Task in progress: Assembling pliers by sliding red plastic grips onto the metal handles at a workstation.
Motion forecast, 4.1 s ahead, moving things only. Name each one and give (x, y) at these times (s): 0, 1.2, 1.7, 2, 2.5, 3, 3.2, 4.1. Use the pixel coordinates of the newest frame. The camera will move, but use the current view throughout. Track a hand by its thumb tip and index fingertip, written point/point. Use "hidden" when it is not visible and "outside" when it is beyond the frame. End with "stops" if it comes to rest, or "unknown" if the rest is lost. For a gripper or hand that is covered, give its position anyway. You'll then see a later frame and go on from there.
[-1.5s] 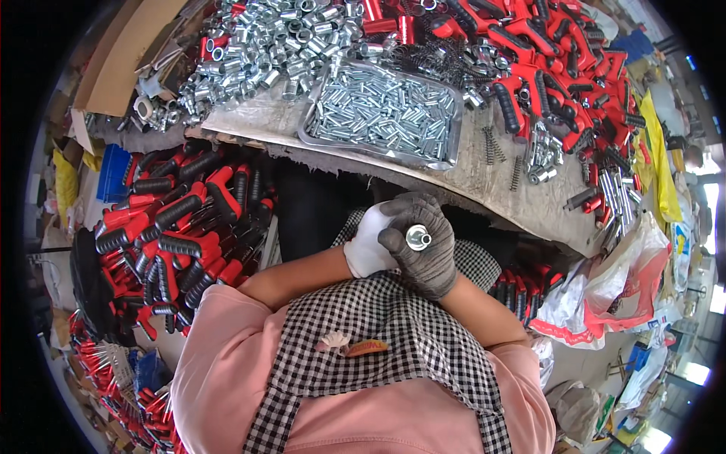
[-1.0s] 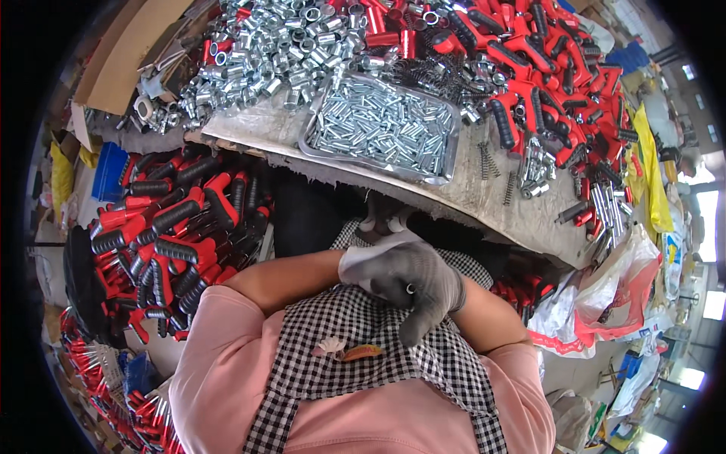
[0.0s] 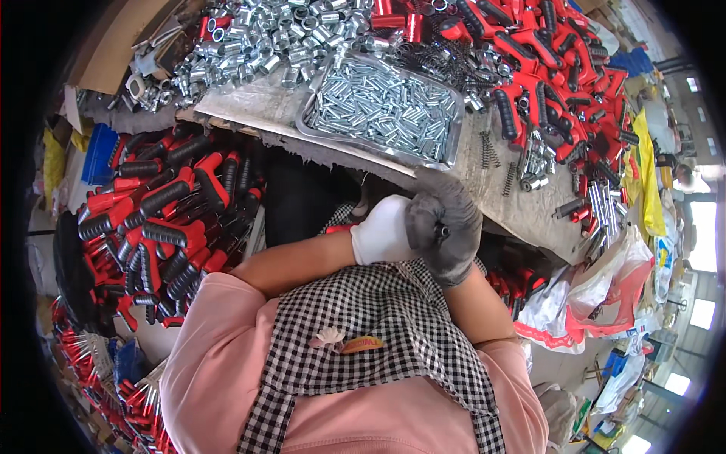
assembled steel tool with red pistol grip: (431, 234) (420, 265) (422, 266) (416, 255) hidden hidden hidden (421, 262)
left hand: (434, 246)/(437, 233) (418, 224)/(421, 226) (414, 216)/(419, 217) (410, 211)/(415, 212) (404, 228)/(402, 222) (405, 241)/(402, 239) (402, 240)/(394, 239) (434, 161)/(421, 199)
right hand: (456, 246)/(413, 171) (421, 245)/(414, 240) (421, 250)/(420, 241) (414, 229)/(416, 217) (371, 188)/(389, 192) (362, 195)/(376, 198) (312, 227)/(326, 229) (459, 293)/(427, 280)

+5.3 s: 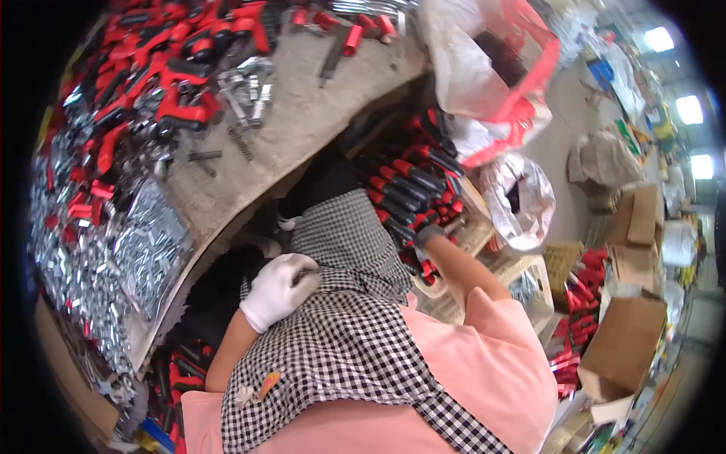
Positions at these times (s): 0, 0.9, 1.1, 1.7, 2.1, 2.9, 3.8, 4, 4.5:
slotted steel tube: hidden hidden hidden hidden hidden (174, 82) (171, 148) (179, 220) (199, 220)
long steel rod: hidden hidden hidden hidden hidden hidden (117, 232) (174, 203) (180, 208)
left hand: (315, 283)/(314, 272) (210, 264)/(202, 262) (187, 278)/(180, 274) (160, 264)/(158, 259) (142, 121)/(145, 123) (141, 100)/(142, 100) (105, 273)/(106, 266) (158, 259)/(156, 251) (190, 221)/(176, 194)
right hand: (421, 247)/(421, 239) (169, 138)/(170, 128) (169, 96)/(170, 87) (191, 91)/(175, 87) (179, 114)/(169, 106) (186, 54)/(176, 63) (167, 146)/(175, 132) (170, 229)/(162, 191) (211, 246)/(201, 234)

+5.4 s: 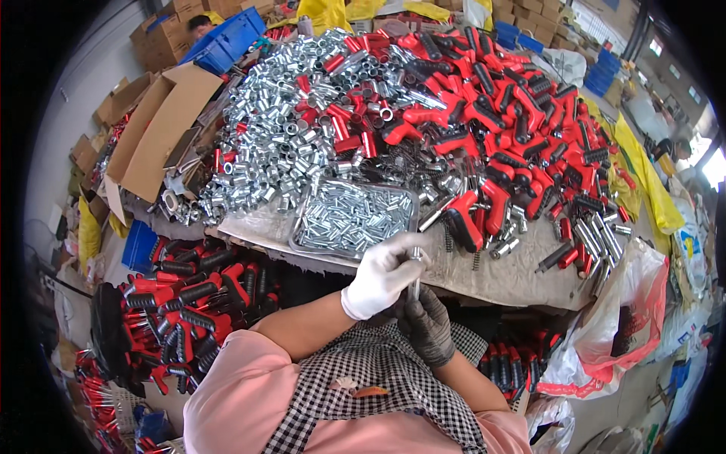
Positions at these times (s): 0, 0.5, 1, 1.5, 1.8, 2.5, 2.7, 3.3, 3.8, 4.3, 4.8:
slotted steel tube: (415, 278) (433, 262) (442, 246) (446, 235) (442, 236) (449, 225) (457, 231) (402, 274) (410, 293) (419, 314) (440, 304)
short steel cylinder: hidden hidden hidden hidden hidden (361, 111) (354, 94) (342, 216) (380, 257) (421, 299) (420, 281)
left hand: (414, 266)/(431, 244) (424, 271)/(445, 221) (402, 97)/(392, 91) (393, 97)/(384, 88) (378, 88)/(370, 89) (349, 122)/(358, 115) (362, 107)/(362, 89) (333, 201)/(347, 185) (384, 328)/(396, 312) (384, 210)/(398, 195) (363, 258)/(372, 237)
right hand: (412, 305)/(402, 286) (419, 286)/(425, 256) (433, 259)/(441, 245) (441, 254)/(444, 240) (436, 254)/(438, 242) (443, 244)/(446, 233) (446, 245)/(447, 228) (403, 296)/(400, 281) (375, 337)/(376, 307) (421, 324)/(410, 307) (454, 317)/(444, 296)

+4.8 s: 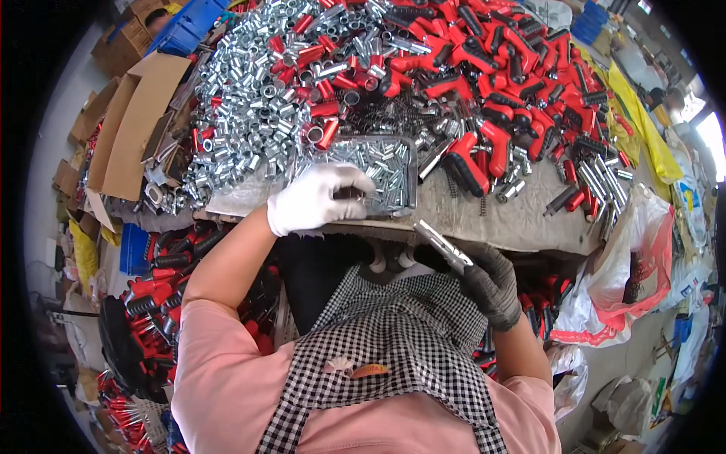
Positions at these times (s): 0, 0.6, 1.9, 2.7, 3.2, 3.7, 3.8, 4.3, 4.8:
slotted steel tube: (451, 255) (432, 265) (436, 248) (394, 272) (421, 256) (422, 263) (416, 264) (404, 282) (403, 279)
short steel cylinder: (428, 233) (403, 253) (390, 217) (368, 264) (391, 239) (390, 243) (382, 244) hidden hidden
small steel pin: hidden hidden hidden hidden hidden (384, 177) (387, 214) hidden hidden
left hand: (364, 215)/(370, 191) (411, 277)/(415, 254) (363, 199)/(362, 197) (369, 249)/(376, 258) (381, 184)/(385, 178) (376, 181)/(381, 175) (390, 213)/(389, 211) (390, 253)/(385, 257) (382, 278)/(376, 264)
right hand: (469, 269)/(454, 246) (429, 281)/(430, 240) (441, 268)/(448, 252) (384, 294)/(393, 247) (414, 271)/(421, 246) (410, 277)/(418, 255) (405, 280)/(412, 257) (387, 296)/(400, 252) (395, 290)/(404, 258)

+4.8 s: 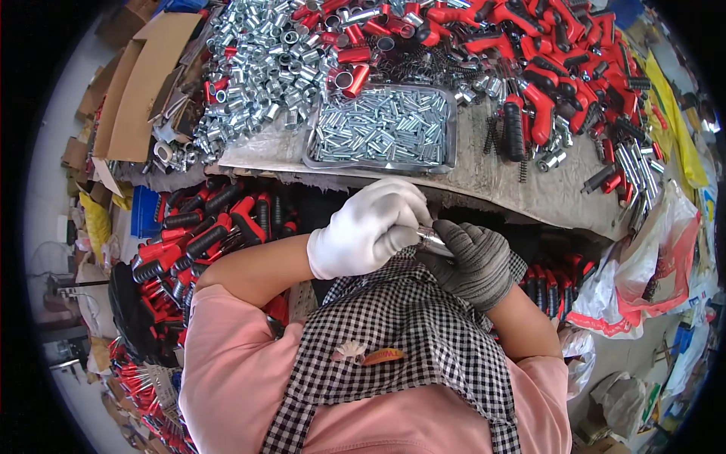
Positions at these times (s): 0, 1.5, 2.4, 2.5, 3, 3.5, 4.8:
slotted steel tube: (439, 246) (467, 210) (431, 228) (426, 224) (408, 224) (398, 276) hidden
short steel cylinder: hidden (445, 167) (410, 188) (409, 188) hidden hidden hidden
red metal sleeve: (356, 79) (357, 71) (370, 143) (373, 148) (390, 180) (414, 205) (414, 224)
black coil spring: (523, 170) (523, 170) (523, 170) (523, 170) (523, 170) (523, 170) (459, 213)
red and black pistol grip: (514, 126) (514, 126) (514, 126) (514, 126) (514, 126) (514, 126) (538, 98)
left hand: (419, 245)/(411, 227) (362, 86)/(351, 64) (382, 161)/(399, 141) (388, 171)/(408, 153) (358, 148)/(408, 147) (415, 222)/(435, 207) (414, 241)/(401, 225)
right hand: (426, 256)/(439, 222) (474, 230)/(463, 205) (445, 241)/(419, 226) (442, 241)/(415, 225) (420, 245)/(397, 232) (514, 174)/(532, 161) (532, 119)/(543, 102)

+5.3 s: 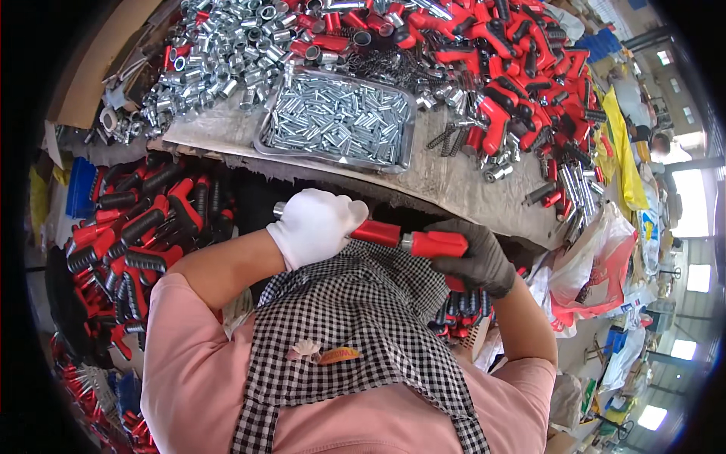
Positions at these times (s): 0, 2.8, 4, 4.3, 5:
slotted steel tube: (293, 211) (318, 106) (364, 209) (356, 221) hidden
red metal sleeve: (375, 233) (370, 184) hidden hidden hidden
red and black pistol grip: (445, 245) (393, 232) (293, 253) (291, 261) (284, 263)
left hand: (351, 232)/(344, 224) (288, 104)/(310, 96) (365, 234)/(361, 223) (373, 229)/(366, 229) (376, 234)/(378, 203)
right hand: (437, 266)/(431, 231) (383, 235)/(388, 202) (469, 139)/(477, 128) (462, 136)/(460, 126) (377, 237)/(357, 212)

